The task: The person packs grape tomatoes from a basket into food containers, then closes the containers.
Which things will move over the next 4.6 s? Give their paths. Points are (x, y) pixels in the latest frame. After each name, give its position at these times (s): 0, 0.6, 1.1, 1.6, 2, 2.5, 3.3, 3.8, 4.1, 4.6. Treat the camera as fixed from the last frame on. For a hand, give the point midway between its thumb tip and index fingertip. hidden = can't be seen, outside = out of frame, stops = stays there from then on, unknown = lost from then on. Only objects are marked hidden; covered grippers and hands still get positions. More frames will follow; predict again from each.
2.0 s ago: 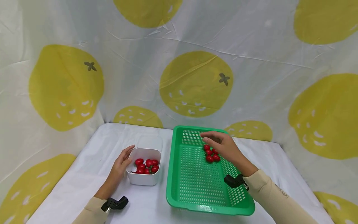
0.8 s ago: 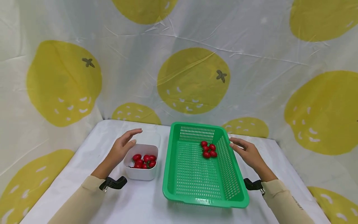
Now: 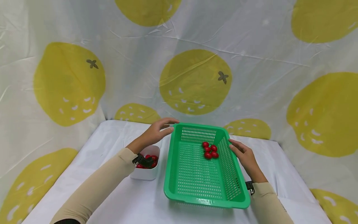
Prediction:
red grape tomato: (208, 156) (208, 156) (208, 156) (208, 156) (208, 156) (208, 156) (208, 161) (208, 159) (209, 153) (211, 149)
left hand: (180, 126) (207, 130) (218, 136) (219, 143) (215, 150) (212, 154) (213, 162) (213, 161) (215, 156) (216, 151)

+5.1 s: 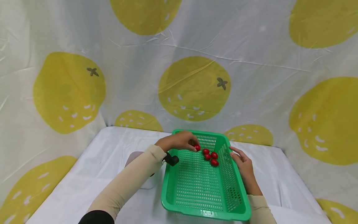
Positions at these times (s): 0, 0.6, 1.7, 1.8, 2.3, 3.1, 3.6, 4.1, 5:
red grape tomato: (197, 148) (178, 144) (141, 156) (140, 157) (138, 164) stops
left hand: (202, 151) (182, 148) (145, 158) (145, 159) (144, 157) (161, 150) (188, 148) (207, 150) (224, 154)

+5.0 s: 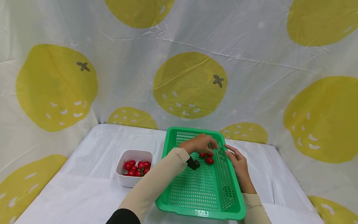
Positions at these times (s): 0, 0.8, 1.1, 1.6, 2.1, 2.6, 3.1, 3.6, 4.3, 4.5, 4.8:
red grape tomato: (209, 161) (209, 161) (210, 161) (210, 163) (209, 165) (208, 166) (208, 166) (208, 166) (211, 158) (211, 156) (207, 151)
left hand: (219, 153) (217, 158) (216, 160) (215, 162) (214, 165) (214, 167) (214, 168) (213, 168) (216, 160) (215, 158) (213, 153)

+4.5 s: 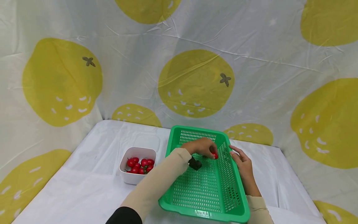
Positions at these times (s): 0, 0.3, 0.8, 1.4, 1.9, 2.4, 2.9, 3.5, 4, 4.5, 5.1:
red grape tomato: (215, 156) (212, 151) (195, 139) (170, 137) (155, 138) (145, 147) (137, 155) (135, 160) stops
left hand: (220, 158) (218, 153) (200, 141) (174, 138) (161, 141) (150, 149) (142, 157) (140, 158) (140, 158) (140, 158) (145, 154)

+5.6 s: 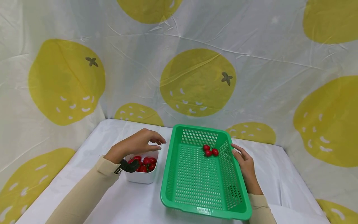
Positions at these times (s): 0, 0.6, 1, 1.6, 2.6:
left hand: (166, 148) (195, 142) (208, 143) (219, 146) (217, 153)

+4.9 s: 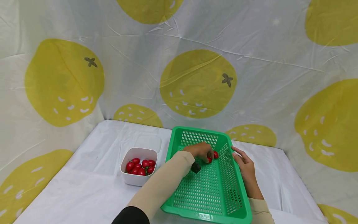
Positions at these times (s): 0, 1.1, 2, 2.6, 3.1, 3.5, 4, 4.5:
red grape tomato: (209, 160) (214, 157) (203, 146) (188, 136) (169, 137) (156, 137) (145, 142) (139, 147)
left hand: (215, 162) (220, 158) (209, 148) (194, 138) (176, 140) (162, 141) (151, 145) (144, 150)

